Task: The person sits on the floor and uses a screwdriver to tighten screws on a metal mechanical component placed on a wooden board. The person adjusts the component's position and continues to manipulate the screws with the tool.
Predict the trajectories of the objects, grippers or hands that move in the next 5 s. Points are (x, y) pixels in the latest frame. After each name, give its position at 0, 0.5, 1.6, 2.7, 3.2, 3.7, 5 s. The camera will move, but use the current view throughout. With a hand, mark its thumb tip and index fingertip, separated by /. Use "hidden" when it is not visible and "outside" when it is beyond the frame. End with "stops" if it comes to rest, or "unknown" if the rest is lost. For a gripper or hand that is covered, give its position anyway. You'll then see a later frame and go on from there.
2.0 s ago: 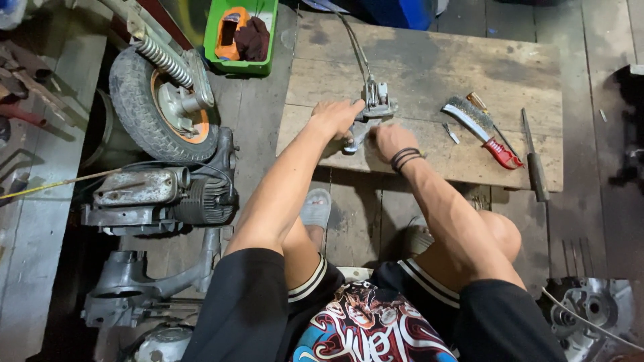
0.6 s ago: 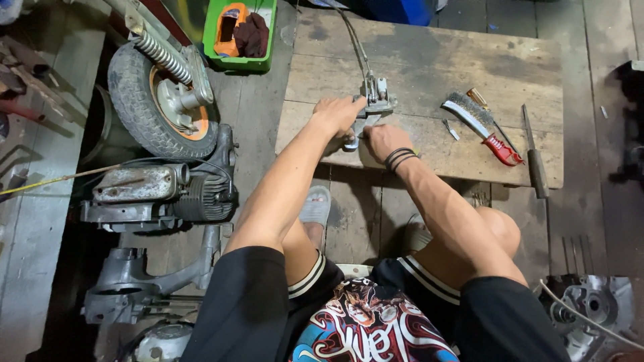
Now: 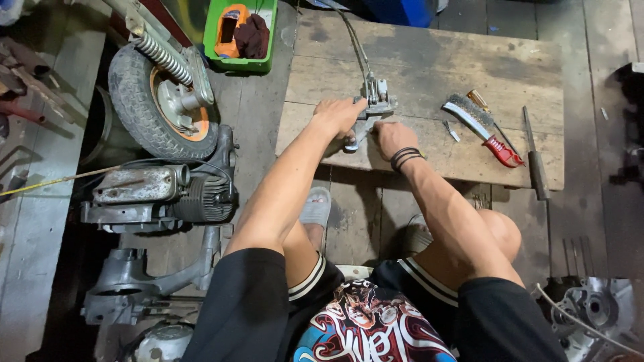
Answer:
metal pedal assembly with cable: (369, 111) (369, 112) (368, 111) (363, 110) (364, 109) (364, 110) (331, 118)
screwdriver with yellow-green handle: (392, 136) (392, 138) (406, 120) (394, 126) (399, 125) (404, 119) (407, 123)
left hand: (350, 135)/(359, 111) (351, 131)/(358, 112) (346, 138)/(359, 108) (342, 131)/(344, 100) (340, 132)/(343, 101) (355, 131)/(348, 98) (320, 101)/(317, 90)
right hand: (382, 132)/(381, 136) (380, 134)/(378, 139) (403, 120)/(403, 117) (397, 125)/(394, 126) (401, 126)/(402, 124) (405, 120)/(407, 123) (407, 120)/(408, 127)

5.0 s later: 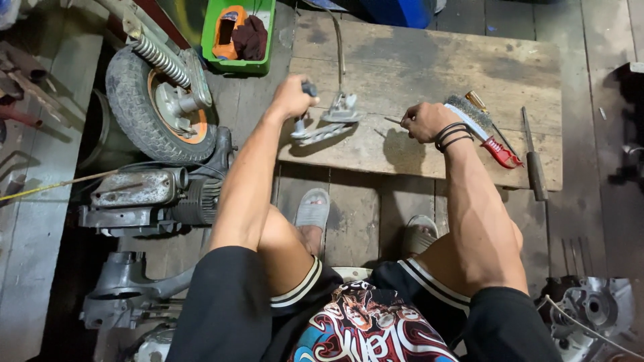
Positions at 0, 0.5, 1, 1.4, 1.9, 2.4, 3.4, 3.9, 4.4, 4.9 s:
metal pedal assembly with cable: (328, 119) (335, 100) (344, 115) (332, 140) (333, 140) (335, 139) (344, 116) (353, 114) (360, 99) (360, 99)
screwdriver with yellow-green handle: (404, 124) (376, 107) (387, 100) (365, 109) (368, 105) (371, 106) (385, 106) (378, 129) (379, 144) (371, 146)
left hand: (317, 102)/(314, 91) (326, 85)/(326, 78) (329, 97)/(319, 88) (309, 133)/(295, 127) (311, 133)/(302, 124) (315, 132)/(309, 120) (334, 128)/(329, 111) (344, 140)/(339, 120) (358, 129)/(350, 99) (358, 126)/(351, 98)
right hand: (404, 121)/(405, 127) (360, 112)/(370, 98) (376, 103)/(392, 104) (353, 117)/(371, 114) (350, 115)/(370, 111) (356, 113)/(375, 112) (382, 109)/(382, 103) (369, 130)/(368, 125) (371, 140)/(367, 132) (362, 141)/(359, 136)

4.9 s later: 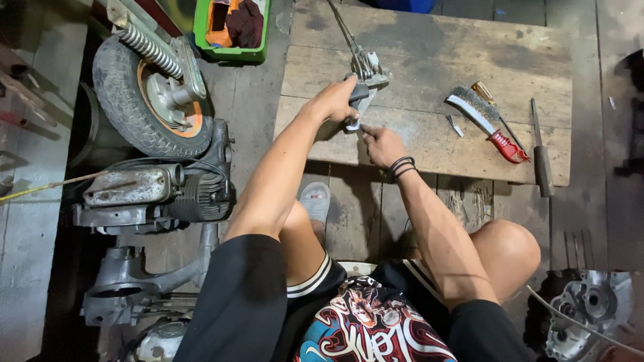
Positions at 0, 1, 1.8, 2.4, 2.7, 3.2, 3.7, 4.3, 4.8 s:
left hand: (361, 121)/(353, 90) (359, 102)/(356, 91) stops

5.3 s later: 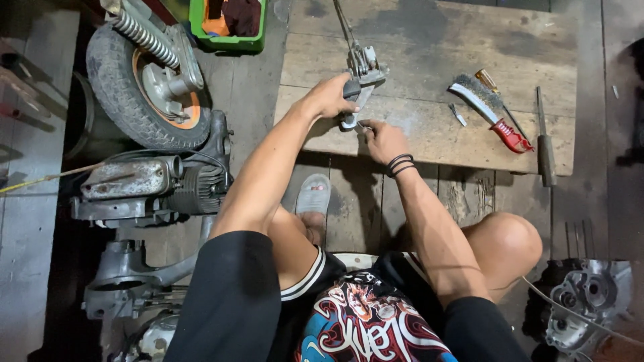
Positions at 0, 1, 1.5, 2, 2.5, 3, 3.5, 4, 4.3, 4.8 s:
screwdriver with yellow-green handle: (375, 134) (359, 136) (365, 138) stops
left hand: (358, 109)/(352, 88) (339, 114)/(347, 83) (339, 114)/(346, 84) (339, 111)/(347, 81) (340, 113)/(348, 82) (339, 113)/(345, 84) (339, 113)/(345, 85) (339, 110)/(346, 83) (339, 113)/(346, 84) (339, 117)/(344, 92)
right hand: (367, 131)/(362, 126) (342, 129)/(344, 130) (340, 131)/(345, 134) stops

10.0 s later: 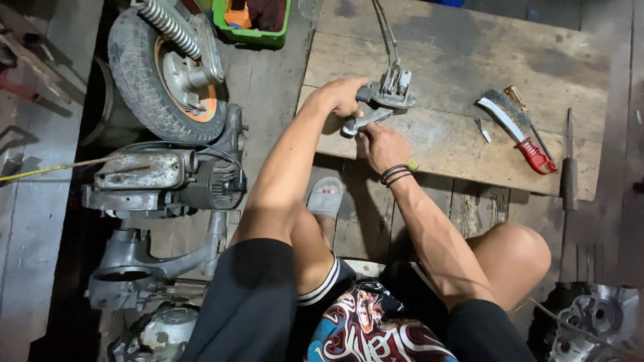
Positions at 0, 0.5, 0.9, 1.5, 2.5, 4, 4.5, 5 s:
metal pedal assembly with cable: (378, 101) (379, 102) (378, 100) (379, 101) (381, 100) (382, 104) (380, 102) (395, 101)
screwdriver with yellow-green handle: (383, 145) (386, 143) (385, 145) (385, 145) (384, 148) (383, 149) (384, 147) (416, 135)
left hand: (362, 117)/(370, 86) (363, 116)/(373, 85) (363, 115)/(372, 84) (363, 117)/(371, 86) (365, 120)/(373, 90) (352, 114)/(375, 87) (354, 116)/(374, 80) (399, 121)/(391, 98)
right hand: (362, 137)/(366, 135) (364, 138)/(369, 134) (362, 142)/(367, 139) (362, 139)/(367, 137) (361, 139)/(365, 138) (363, 136)/(364, 137) (366, 133)/(367, 134) (411, 132)/(410, 129)

